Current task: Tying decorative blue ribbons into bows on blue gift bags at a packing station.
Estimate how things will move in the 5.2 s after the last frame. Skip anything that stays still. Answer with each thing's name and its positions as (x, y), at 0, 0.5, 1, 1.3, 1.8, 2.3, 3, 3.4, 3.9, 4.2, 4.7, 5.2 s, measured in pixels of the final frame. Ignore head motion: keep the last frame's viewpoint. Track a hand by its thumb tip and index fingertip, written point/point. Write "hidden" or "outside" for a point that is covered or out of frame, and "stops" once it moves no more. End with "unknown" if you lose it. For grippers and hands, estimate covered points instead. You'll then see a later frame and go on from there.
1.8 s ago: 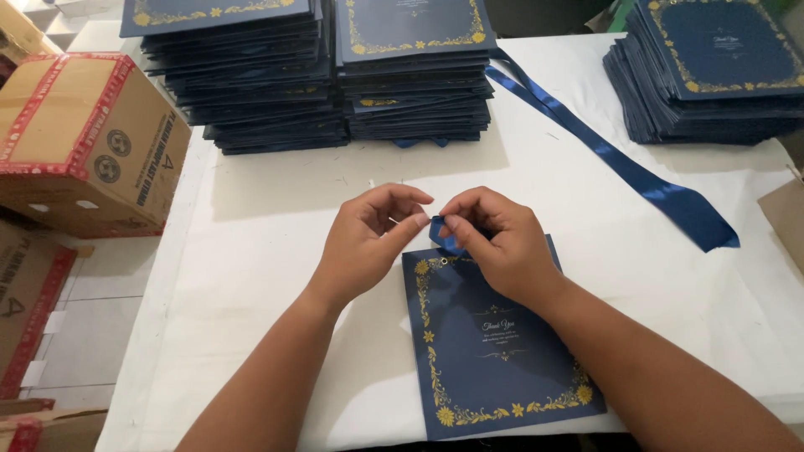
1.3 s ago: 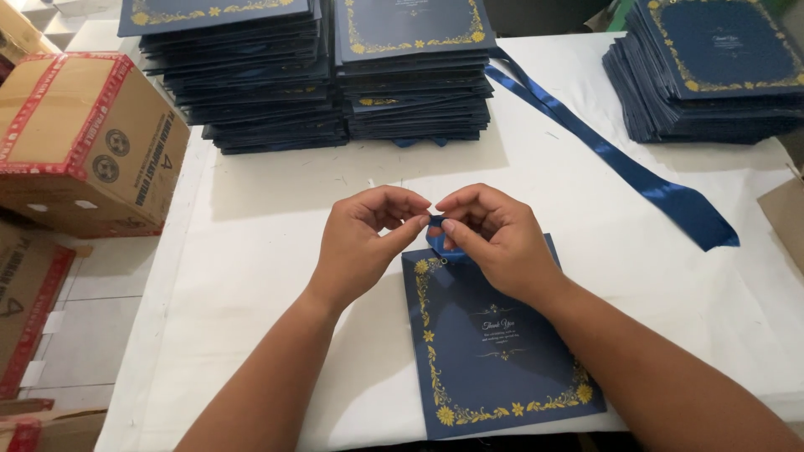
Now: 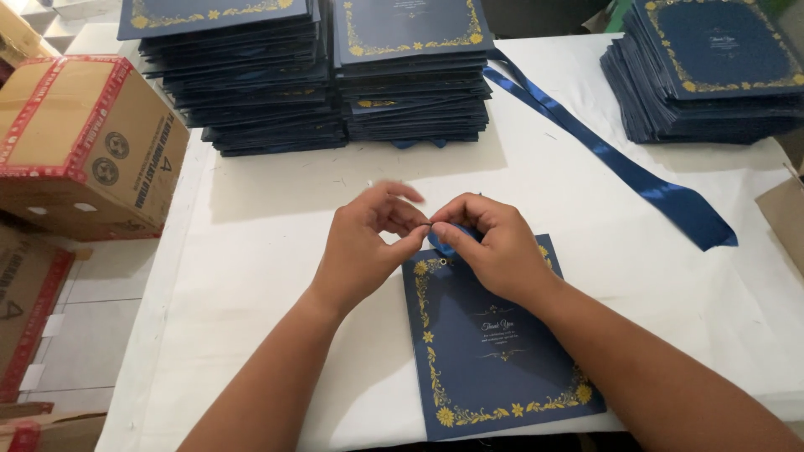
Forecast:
navy gift bag with gold floral border: (501, 336) (501, 340) (503, 327) (492, 323) (485, 324) (484, 333) (454, 351) (470, 346) (462, 348) (452, 340) stops
blue satin ribbon: (448, 237) (512, 232) (568, 223) (551, 235) (546, 237) (544, 241) (410, 288) (460, 282) (439, 266) (433, 258) (432, 248) (438, 261)
left hand: (428, 232)/(424, 202) (447, 279)/(435, 256) (428, 258)/(437, 259) (436, 267)/(443, 270) (433, 266)/(437, 269) (426, 275)/(440, 275) (361, 181)/(346, 147) (410, 249)/(378, 254) (385, 205)/(376, 207) (392, 202)/(379, 171) (421, 261)/(414, 266) (401, 227)/(368, 254)
right hand: (437, 224)/(435, 223) (527, 189)/(529, 197) (503, 284)/(502, 285) (466, 281)/(471, 285) (454, 272)/(462, 274) (443, 286)/(454, 289) (430, 266)/(421, 241) (455, 234)/(489, 235) (456, 195)/(464, 202) (448, 196)/(476, 211) (469, 253)/(460, 252) (449, 236)/(473, 238)

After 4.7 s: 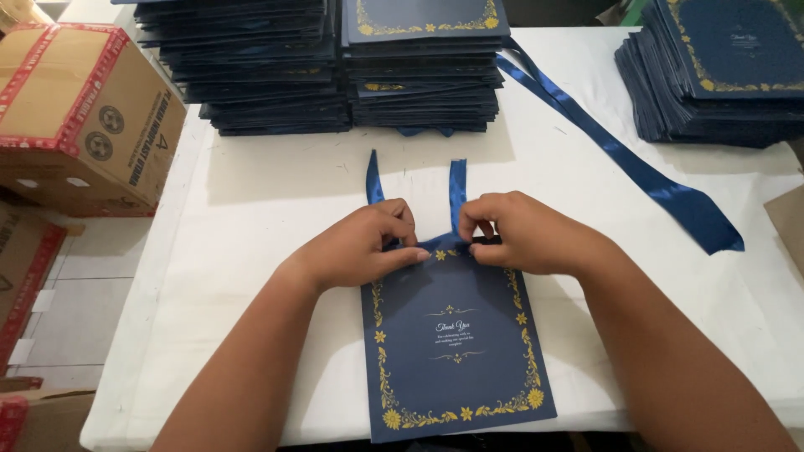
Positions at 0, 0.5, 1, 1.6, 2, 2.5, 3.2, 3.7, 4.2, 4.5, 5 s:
navy gift bag with gold floral border: (455, 336) (456, 339) (462, 343) (462, 337) (463, 338) (463, 337) (462, 338) (464, 338) (459, 336) (449, 324) (443, 258)
blue satin ribbon: (440, 242) (444, 256) (442, 259) (442, 254) (442, 231) (445, 227) (450, 218) (448, 220) (440, 232) (423, 218) (423, 170)
left hand: (426, 254)/(418, 259) (406, 219)/(371, 245) (395, 215)/(388, 213) (409, 174)/(397, 167) (418, 169)/(421, 160) (423, 175)/(427, 163) (414, 157)/(428, 148) (431, 173)/(431, 156) (420, 145)/(411, 153) (391, 123)/(376, 133) (405, 162)/(394, 110)
right hand: (476, 248)/(466, 247) (455, 230)/(479, 233) (465, 194)/(472, 202) (447, 177)/(454, 168) (435, 176)/(435, 170) (430, 164)/(432, 164) (435, 153)/(446, 139) (423, 172)/(434, 155) (420, 175)/(433, 151) (419, 197)/(404, 204) (424, 168)/(411, 149)

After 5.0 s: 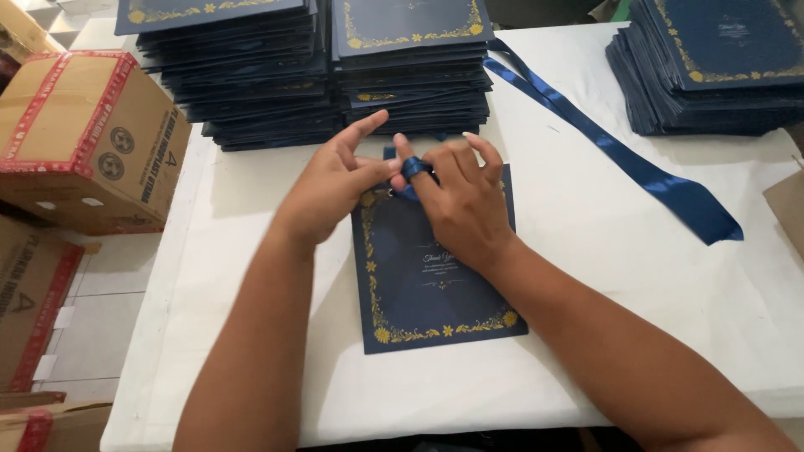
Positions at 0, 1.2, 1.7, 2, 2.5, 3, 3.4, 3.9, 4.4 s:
navy gift bag with gold floral border: (438, 260) (425, 302) (425, 298) (436, 293) stops
blue satin ribbon: (412, 176) (389, 208) (387, 214) (399, 203) (401, 190) (402, 199) (394, 208) stops
left hand: (397, 169)/(386, 118) (377, 212)/(399, 147) (379, 202)/(390, 147) (393, 183)/(396, 132) (394, 182)/(393, 123) (395, 199)/(399, 130) (399, 203)/(395, 143) (386, 191)/(380, 133) (391, 177)/(371, 129)
right hand: (415, 173)/(402, 156) (387, 197)/(391, 204) (385, 201)/(394, 207) (404, 188)/(405, 190) (409, 181)/(395, 160) (400, 187)/(392, 186) (390, 195)/(399, 206) (397, 184)/(407, 194) (399, 176)/(403, 183)

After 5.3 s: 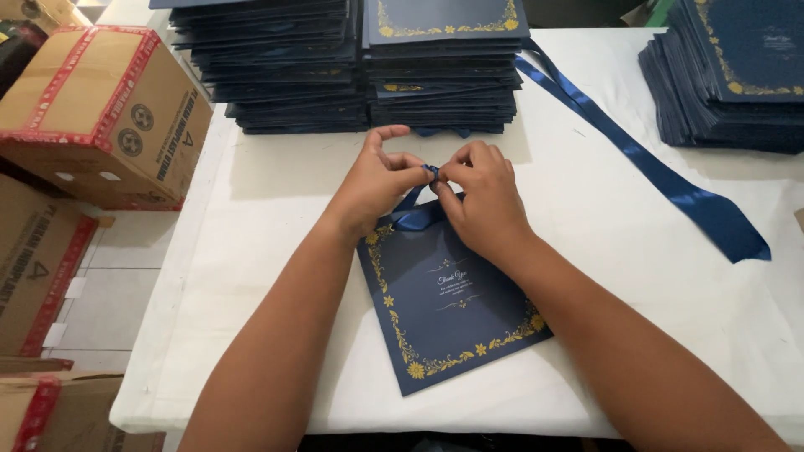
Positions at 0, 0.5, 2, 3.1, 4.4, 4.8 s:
blue satin ribbon: (418, 201) (429, 194) (430, 191) (438, 188) (432, 192) (430, 191)
left hand: (430, 180)/(409, 133) (429, 181)/(419, 110) (431, 180)/(427, 99) (439, 159)/(445, 160) (421, 153)/(422, 149) (422, 153)/(426, 150)
right hand: (440, 182)/(443, 187) (443, 182)/(440, 193) (439, 172)/(433, 154) (450, 163)/(448, 161) (444, 176)/(445, 160) (435, 178)/(435, 184)

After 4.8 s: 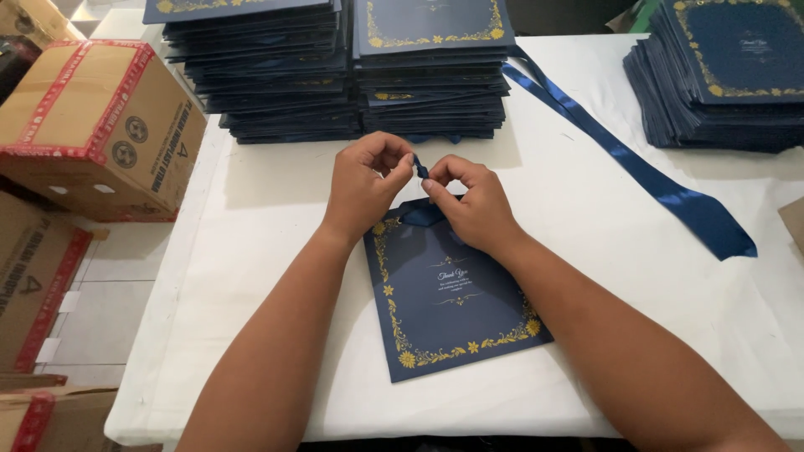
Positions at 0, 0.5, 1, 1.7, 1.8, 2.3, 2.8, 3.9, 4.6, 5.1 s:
blue satin ribbon: (421, 196) (438, 197) (439, 189) (443, 191) (446, 190) (442, 182) (445, 187) stops
left hand: (412, 158)/(416, 156) (445, 171)/(454, 170) (440, 176)/(443, 192) (441, 177)/(446, 192) (449, 179)/(452, 176) (442, 170)/(443, 183) (446, 176)/(448, 190) stops
right hand: (426, 183)/(426, 189) (443, 166)/(447, 157) (458, 153)/(457, 150) (448, 170)/(447, 158) (450, 170)/(446, 157) (464, 146)/(458, 148) (452, 168)/(452, 160) (463, 145)/(460, 157) (450, 171)/(449, 164) (462, 163)/(459, 156)

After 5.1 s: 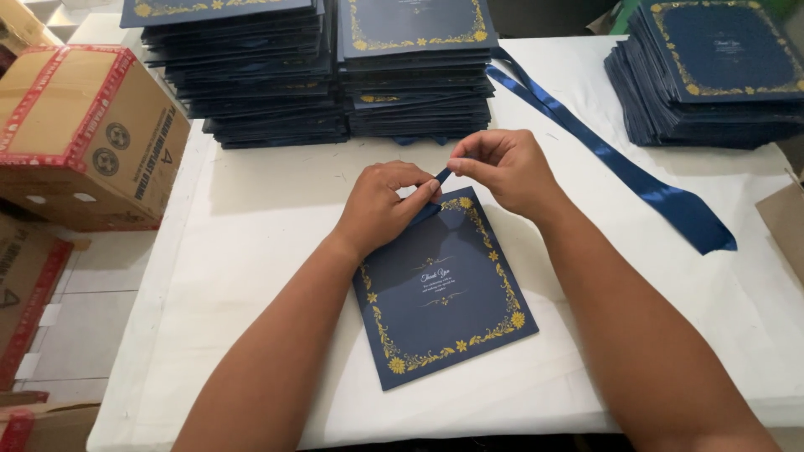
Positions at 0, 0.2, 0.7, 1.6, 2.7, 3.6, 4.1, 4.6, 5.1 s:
navy gift bag with gold floral border: (436, 284) (437, 284) (436, 284) (437, 283) (531, 439) (502, 375) (497, 342) (518, 313) (544, 334)
blue satin ribbon: (437, 186) (436, 184) (436, 179) (429, 185) (518, 408) (471, 387) (541, 309) (580, 261) (607, 267)
left hand: (436, 179)/(442, 194) (435, 179)/(439, 193) (430, 174)/(438, 189) (425, 165)/(427, 178) outside (413, 414)/(438, 404) (398, 329)/(386, 256) (455, 304)/(448, 270) (487, 339)/(474, 291)
right hand: (450, 163)/(447, 157) (446, 166)/(444, 155) (456, 147)/(449, 147) (472, 127)/(468, 133) (568, 383)/(556, 353) (507, 440)/(506, 376) (634, 385)/(758, 177) (583, 336)/(598, 288) (609, 330)/(634, 266)

